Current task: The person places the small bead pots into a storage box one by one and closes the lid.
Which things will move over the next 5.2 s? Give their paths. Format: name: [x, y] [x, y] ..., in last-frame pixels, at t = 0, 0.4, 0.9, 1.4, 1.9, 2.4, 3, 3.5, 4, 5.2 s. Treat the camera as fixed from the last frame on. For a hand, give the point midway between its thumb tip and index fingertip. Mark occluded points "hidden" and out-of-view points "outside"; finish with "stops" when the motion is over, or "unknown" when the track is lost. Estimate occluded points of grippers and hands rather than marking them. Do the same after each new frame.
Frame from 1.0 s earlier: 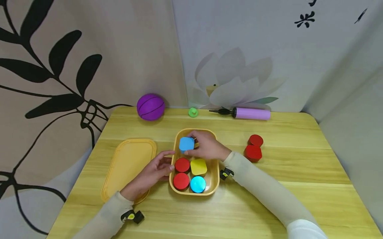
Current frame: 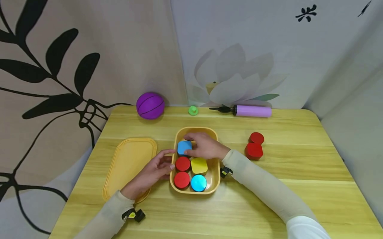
red square bead pot: [254, 151] [254, 151] [254, 151] [254, 151] [254, 151] [254, 151] [252, 153] [252, 154] [251, 151] [230, 137]
right hand: [181, 145] [184, 140] [202, 138] [225, 136] [249, 139] [253, 145] [252, 149] [248, 153] [247, 150] [225, 137]

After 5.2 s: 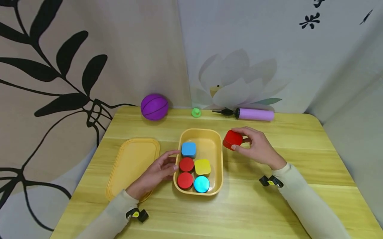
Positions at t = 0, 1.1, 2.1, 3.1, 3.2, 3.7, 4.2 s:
red square bead pot: [233, 139] [203, 149] [202, 152] stops
right hand: [228, 139] [198, 148] [197, 149] [236, 130] [241, 129] [254, 131] [253, 137]

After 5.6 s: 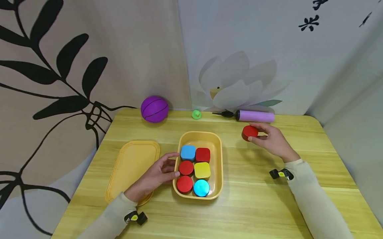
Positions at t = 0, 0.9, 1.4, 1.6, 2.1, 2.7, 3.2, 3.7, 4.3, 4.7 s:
red round bead pot: [250, 133] [219, 129] [200, 138] [198, 139] [194, 141] stops
left hand: [177, 163] [176, 163] [176, 163] [176, 163] [176, 164] [177, 163] [176, 162] [152, 162] [122, 163] [110, 165]
right hand: [245, 131] [214, 129] [196, 138] [194, 139] [191, 142] [192, 141] [194, 140] [184, 151] [153, 166] [142, 168]

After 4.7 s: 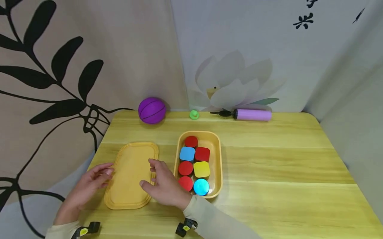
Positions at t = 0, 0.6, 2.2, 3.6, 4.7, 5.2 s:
yellow storage box lid: [132, 175] [132, 175] [125, 170] [188, 146] [201, 151] [199, 160]
left hand: [109, 167] [108, 168] [100, 166] [155, 149] [172, 144] [172, 152]
right hand: [141, 170] [146, 170] [146, 167] [209, 135] [224, 146] [219, 149]

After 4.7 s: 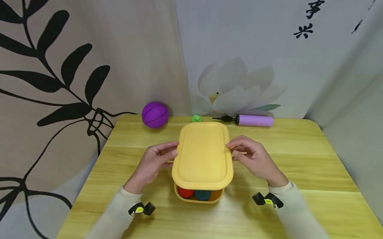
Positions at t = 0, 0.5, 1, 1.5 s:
yellow storage box lid: [203, 155] [201, 164] [199, 167] [200, 168]
left hand: [174, 148] [174, 156] [175, 160] [176, 162]
right hand: [226, 150] [221, 153] [218, 159] [217, 159]

